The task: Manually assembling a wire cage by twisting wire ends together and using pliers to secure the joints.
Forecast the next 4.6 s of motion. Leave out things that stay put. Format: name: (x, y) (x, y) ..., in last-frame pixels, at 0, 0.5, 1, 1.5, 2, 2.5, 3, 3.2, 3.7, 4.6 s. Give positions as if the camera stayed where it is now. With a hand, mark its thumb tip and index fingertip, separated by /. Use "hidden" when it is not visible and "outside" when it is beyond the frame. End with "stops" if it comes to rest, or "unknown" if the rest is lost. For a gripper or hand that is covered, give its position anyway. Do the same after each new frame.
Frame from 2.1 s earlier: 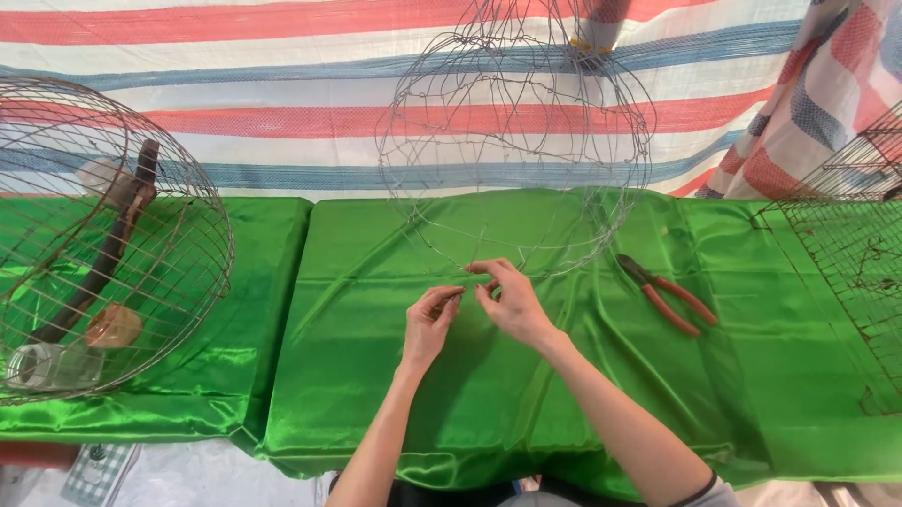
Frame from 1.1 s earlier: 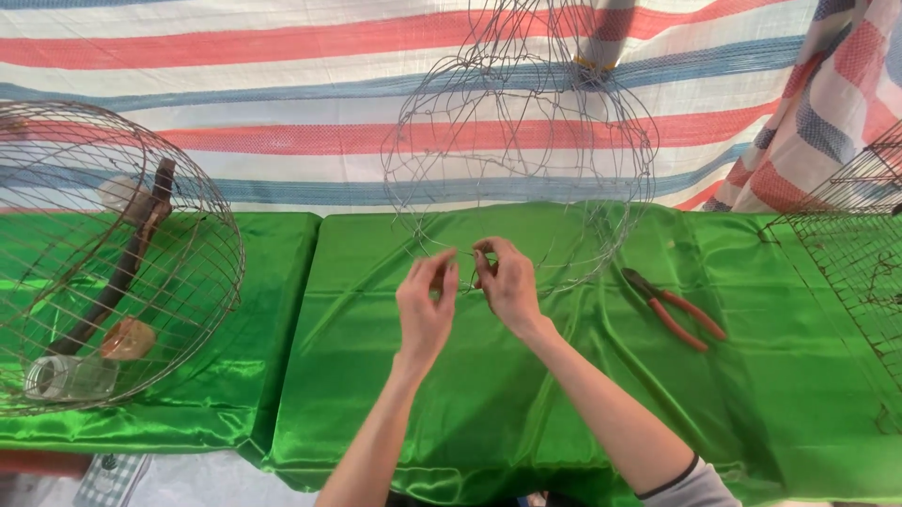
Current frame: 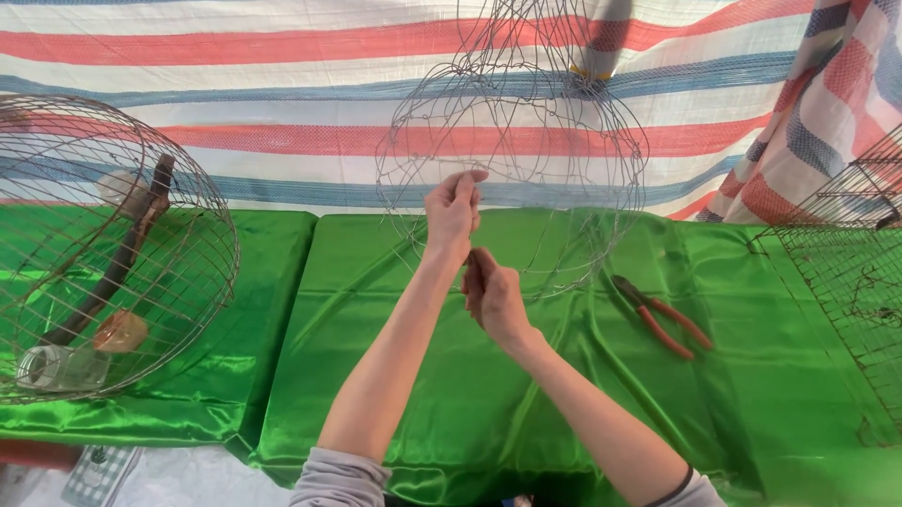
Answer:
red-handled pliers: (658, 314) (658, 314) (658, 314) (658, 314) (658, 314) (658, 314) (652, 316) (652, 314) (663, 305) (540, 289)
left hand: (465, 174)/(483, 172) (470, 173)/(488, 173) (476, 184)/(494, 178) (456, 264)/(472, 254) (464, 254)/(469, 266) (465, 257)/(480, 249) (458, 263)/(472, 251) (461, 263)/(476, 251) (461, 267)/(474, 256) (462, 276)/(473, 270)
right hand: (474, 267)/(459, 275) (475, 274)/(471, 275) (466, 274)/(455, 278) (489, 252)/(486, 241) (477, 203)/(455, 204) (496, 221)/(483, 203) (642, 337)/(667, 318) (648, 342)/(667, 317) (669, 326)/(676, 318) (537, 306)/(557, 304)

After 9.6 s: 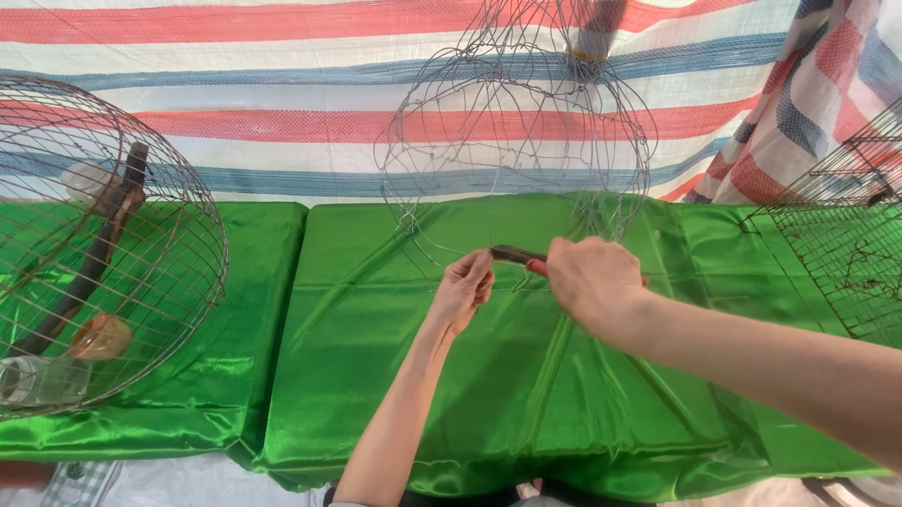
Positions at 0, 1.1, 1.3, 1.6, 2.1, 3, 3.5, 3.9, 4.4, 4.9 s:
unfinished silver wire cage: (516, 158) (515, 160) (517, 160) (517, 158) (517, 159) (522, 160) (532, 167) stops
red-handled pliers: (550, 269) (545, 259) (544, 260) (539, 260) (538, 264) (682, 302) (694, 300) stops
left hand: (487, 254)/(500, 254) (487, 259)/(494, 259) (488, 256)/(493, 260) (484, 255)/(491, 262) (487, 260)/(493, 269) (473, 264)/(482, 232) (475, 280)/(485, 249) (465, 275)/(476, 250) (471, 163)/(492, 169) (473, 167)/(499, 180)
right hand: (565, 277)/(580, 275) (547, 268)/(574, 275) (549, 270)/(570, 273) (545, 266)/(566, 271) (551, 271)/(567, 270) (701, 316)/(690, 313) (609, 296)/(606, 270) (522, 200)/(523, 146) (577, 196)/(571, 175) (669, 202)/(659, 185)

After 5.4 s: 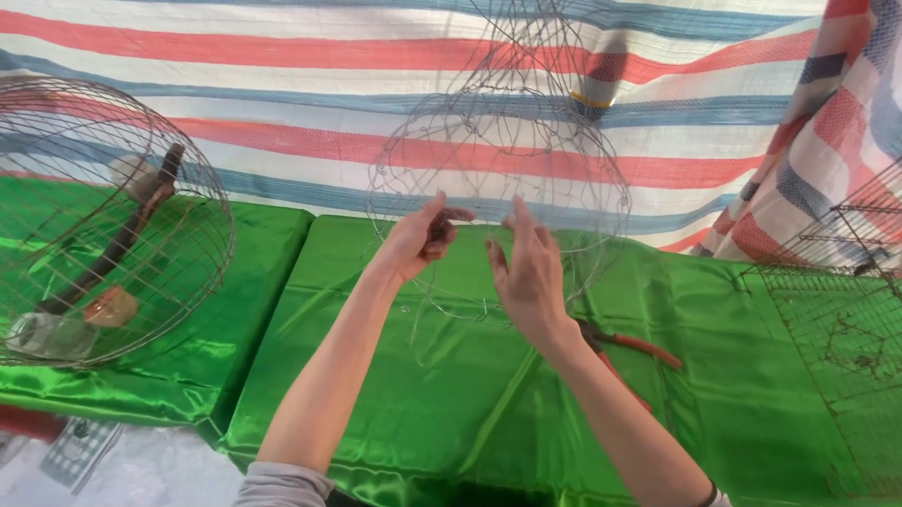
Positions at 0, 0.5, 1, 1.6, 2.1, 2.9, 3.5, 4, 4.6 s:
left hand: (443, 195)/(471, 213) (453, 217)/(464, 194) (452, 212)/(460, 191) (445, 196)/(459, 205) (442, 259)/(455, 239) (437, 242)/(444, 225) (432, 217)/(439, 205) (444, 206)/(447, 192) (432, 233)/(434, 211)
right hand: (495, 243)/(513, 199) (480, 211)/(482, 180) (473, 210)/(473, 181) (472, 220)/(475, 192) (467, 208)/(476, 178) (471, 208)/(474, 190) (482, 206)/(474, 202) (482, 211)/(474, 210) (480, 199)/(472, 203)

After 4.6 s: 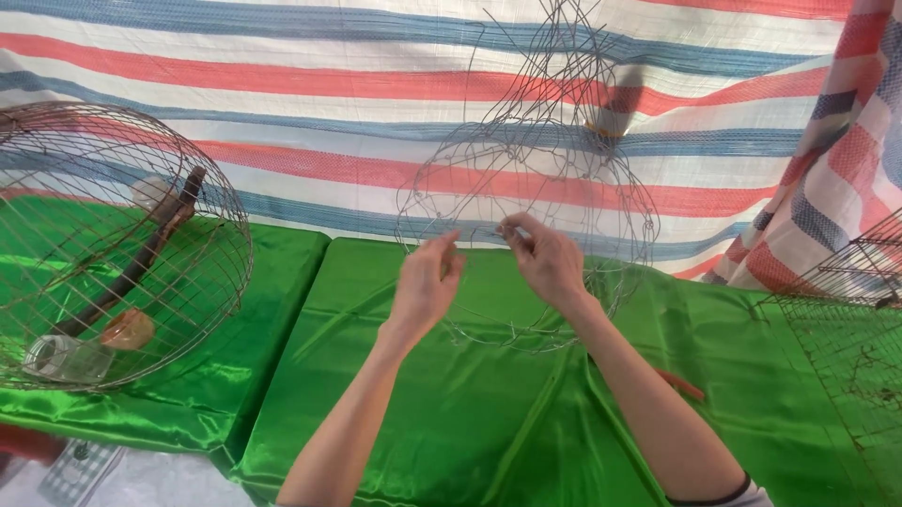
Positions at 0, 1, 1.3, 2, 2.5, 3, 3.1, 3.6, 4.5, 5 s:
left hand: (459, 261)/(461, 238) (477, 230)/(487, 229) (497, 241)/(491, 230) (495, 228)/(498, 225) (492, 226)/(513, 228) (517, 236)/(512, 243) (512, 236)/(507, 243) (483, 247)/(484, 228) (456, 205)/(439, 221) (449, 220)/(455, 233)
right hand: (509, 229)/(501, 232) (504, 234)/(501, 233) (499, 229)/(500, 234) (506, 222)/(506, 226) (518, 235)/(509, 246) (520, 244)/(503, 221) (518, 247)/(502, 220) (506, 238)/(501, 217) (561, 258)/(539, 196) (536, 266)/(533, 254)

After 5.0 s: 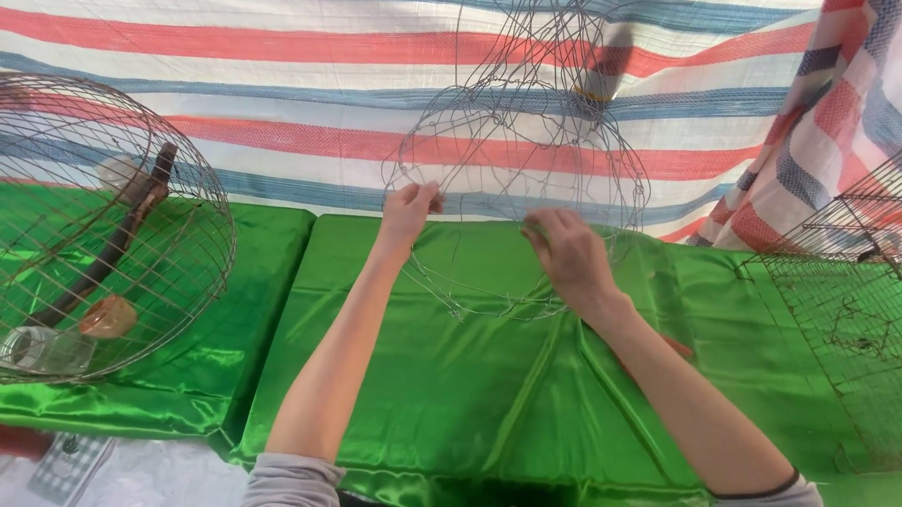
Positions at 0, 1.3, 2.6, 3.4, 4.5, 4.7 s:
left hand: (439, 187)/(446, 200) (520, 177)/(530, 178) (477, 292)/(485, 290) (496, 274)/(489, 283) (592, 92)/(555, 131) (597, 96)/(562, 137)
right hand: (530, 231)/(526, 219) (524, 229)/(522, 229) (626, 233)/(609, 207) (527, 225)/(524, 202) (523, 224)/(518, 223) (522, 226)/(515, 224)

